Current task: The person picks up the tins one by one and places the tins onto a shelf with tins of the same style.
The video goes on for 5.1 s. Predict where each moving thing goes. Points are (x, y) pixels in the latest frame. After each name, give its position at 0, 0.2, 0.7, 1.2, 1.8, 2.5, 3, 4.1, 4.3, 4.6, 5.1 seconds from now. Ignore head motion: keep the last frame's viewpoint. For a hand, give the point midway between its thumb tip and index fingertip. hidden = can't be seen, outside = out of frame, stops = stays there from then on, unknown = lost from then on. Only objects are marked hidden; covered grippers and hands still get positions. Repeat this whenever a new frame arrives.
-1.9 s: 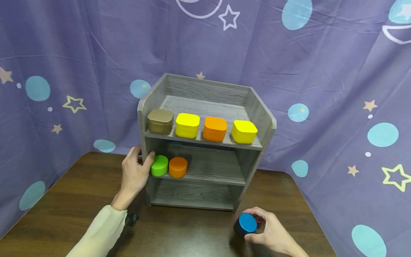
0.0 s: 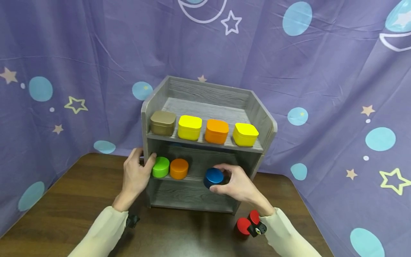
round blue tin: (214, 178) (211, 176) (203, 174) (200, 173) (199, 171) stops
right hand: (207, 179) (204, 178) (197, 175) (194, 174) (193, 172) (192, 171) (192, 170) (215, 177) (219, 182) (223, 192) (240, 204)

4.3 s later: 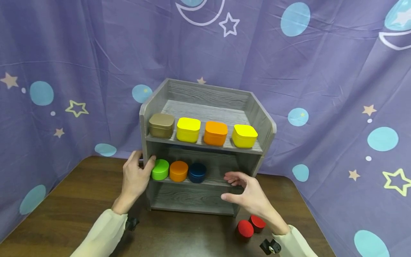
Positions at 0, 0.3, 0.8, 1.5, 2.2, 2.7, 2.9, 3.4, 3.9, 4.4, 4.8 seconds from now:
round red tin: (258, 223) (258, 223) (258, 223) (258, 223) (258, 223) (259, 223) (259, 222) (258, 222) (260, 219) (258, 215) (252, 211)
right hand: (219, 184) (223, 194) (241, 206) (249, 217) (256, 219) (256, 219) (255, 220) (254, 222) (255, 219) (252, 215) (246, 211)

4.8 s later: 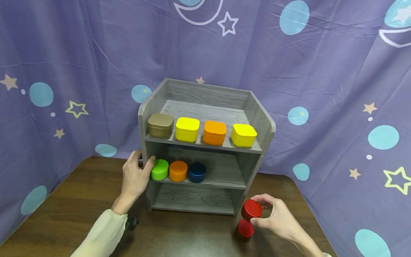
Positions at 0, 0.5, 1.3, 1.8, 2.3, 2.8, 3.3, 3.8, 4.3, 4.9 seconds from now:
round red tin: (252, 211) (242, 198) (225, 184) (221, 177) (219, 175) (217, 174) stops
right hand: (246, 211) (236, 199) (220, 184) (215, 178) (214, 175) (212, 174) (210, 173) (214, 175) (219, 181) (230, 194)

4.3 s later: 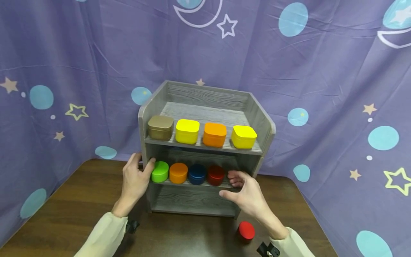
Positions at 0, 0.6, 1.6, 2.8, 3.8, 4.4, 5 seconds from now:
round red tin: (245, 233) (245, 233) (245, 233) (245, 233) (245, 232) (245, 223) (241, 211)
right hand: (219, 183) (230, 196) (245, 218) (242, 230) (241, 232) (241, 222) (236, 211)

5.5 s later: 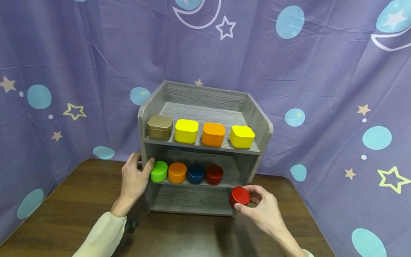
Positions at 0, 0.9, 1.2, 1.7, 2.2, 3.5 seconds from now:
round red tin: (240, 198) (236, 186) (235, 183) (233, 178) stops
right hand: (234, 198) (233, 184) (232, 183) (231, 178) (229, 177) (238, 178)

